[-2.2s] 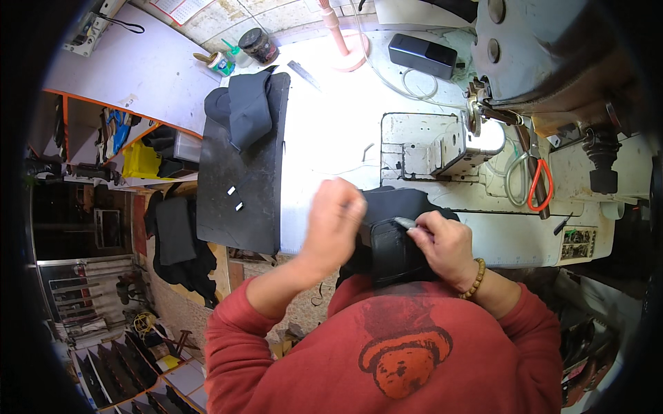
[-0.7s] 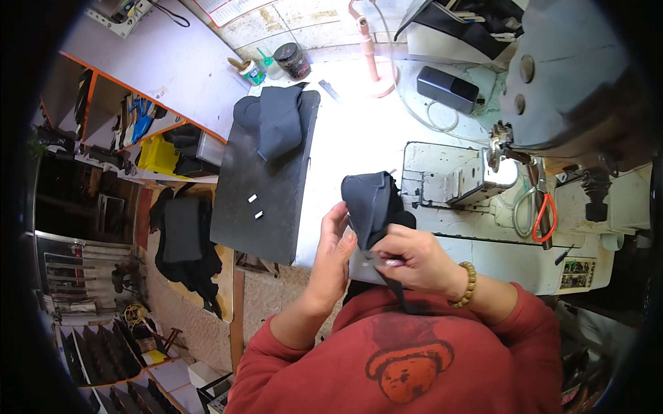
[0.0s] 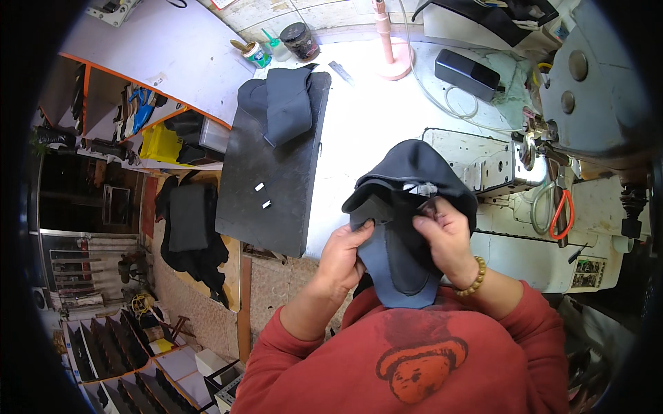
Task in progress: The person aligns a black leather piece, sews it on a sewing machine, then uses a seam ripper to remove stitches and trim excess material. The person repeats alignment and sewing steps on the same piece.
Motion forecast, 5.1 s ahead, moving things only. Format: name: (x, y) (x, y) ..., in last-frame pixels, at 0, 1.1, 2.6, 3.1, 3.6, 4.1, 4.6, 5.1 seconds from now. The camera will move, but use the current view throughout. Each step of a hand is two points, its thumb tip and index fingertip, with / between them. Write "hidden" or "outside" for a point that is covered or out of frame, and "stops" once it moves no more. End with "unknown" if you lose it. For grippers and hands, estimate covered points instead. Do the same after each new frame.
black leather boot upper: (406, 212) (438, 220) (437, 231) (401, 228) (376, 203) (374, 207) (372, 210) (372, 212)
small pink thread snips: (427, 205) (434, 233) (445, 233) (418, 225) (386, 197) (373, 208) stops
left hand: (368, 221)/(380, 216) (394, 210)/(414, 190) (417, 239)/(415, 229) (373, 239)/(375, 227) (361, 223)/(350, 202) (351, 238)/(346, 235) (349, 236)/(346, 228) (346, 236)/(343, 228)
right hand: (411, 221)/(422, 226) (435, 238)/(431, 232) (431, 241)/(432, 228) (404, 234)/(413, 220) (371, 208)/(379, 208) (362, 214)/(371, 216) stops

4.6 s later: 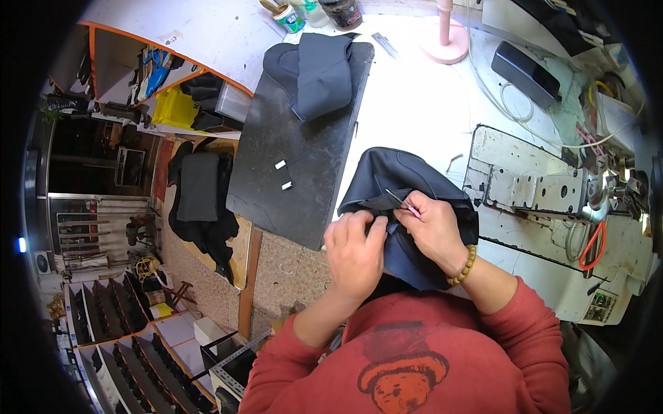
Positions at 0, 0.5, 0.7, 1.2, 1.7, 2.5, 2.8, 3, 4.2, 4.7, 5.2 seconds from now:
left hand: (379, 234)/(378, 226) (376, 234)/(374, 226) (384, 234)/(382, 223) (377, 235)/(374, 230) (382, 228)/(380, 223) (341, 285)/(336, 285) (366, 255)/(363, 250) (390, 223)/(391, 219) (389, 227)/(386, 225) (393, 227)/(390, 222) (329, 252)/(323, 253)
right hand: (397, 211)/(406, 213) (401, 212)/(409, 214) (401, 213)/(409, 214) (400, 212)/(408, 213) (399, 212)/(407, 213) (402, 210)/(408, 211) (403, 210)/(410, 211) (404, 210)/(410, 211) (407, 210)/(409, 209) (407, 202)/(409, 205) (407, 203)/(409, 206)

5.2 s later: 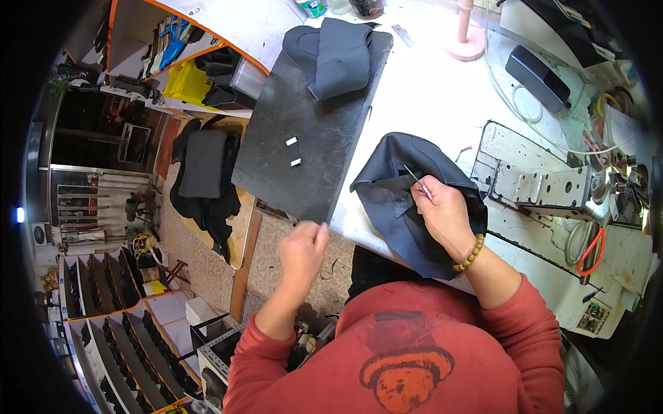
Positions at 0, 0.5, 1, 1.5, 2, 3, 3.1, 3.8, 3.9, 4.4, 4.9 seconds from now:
black leather boot upper: (416, 197) (417, 197) (416, 197) (416, 197) (438, 175) (417, 237) (419, 235) (417, 236) (418, 237) (421, 246) (420, 247)
small pink thread snips: (421, 184) (419, 187) (420, 190) (420, 195) (450, 198) (471, 217) (449, 237) (448, 237) (449, 238) (449, 240) (452, 245)
left hand: (332, 232)/(326, 232) (395, 202)/(391, 200) (366, 215)/(361, 213) (372, 200)/(371, 202) (419, 248)/(422, 203) (403, 223)/(421, 225) (405, 224)/(422, 227) (410, 230)/(423, 236) (412, 231)/(424, 237) (416, 230)/(414, 249) (415, 230)/(426, 250)
right hand: (414, 189)/(416, 193) (417, 193)/(417, 192) (414, 194)/(415, 194) (412, 199)/(415, 196) (428, 209)/(431, 192) (464, 234)/(468, 206) (451, 250)/(457, 221) (449, 251)/(457, 229) (450, 251)/(460, 233) (445, 255)/(452, 234) (451, 259)/(460, 238)

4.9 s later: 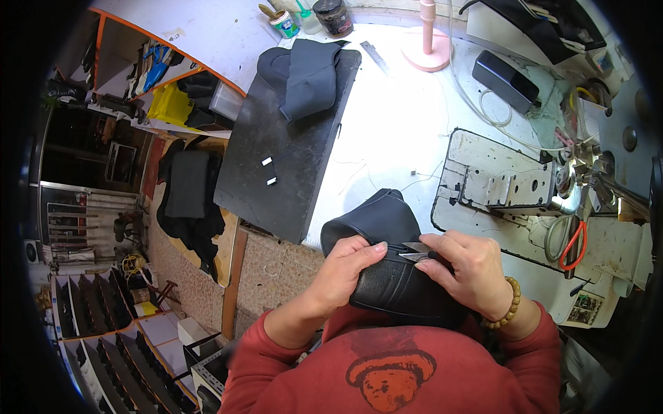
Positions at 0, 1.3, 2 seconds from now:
black leather boot upper: (388, 256) (408, 244) (427, 229)
small pink thread snips: (420, 252) (471, 234) (533, 241)
left hand: (382, 240)/(394, 258) (405, 244)/(417, 245) (414, 262)/(427, 245)
right hand: (420, 265)/(427, 245) (440, 253)/(449, 212) (494, 236)/(504, 232)

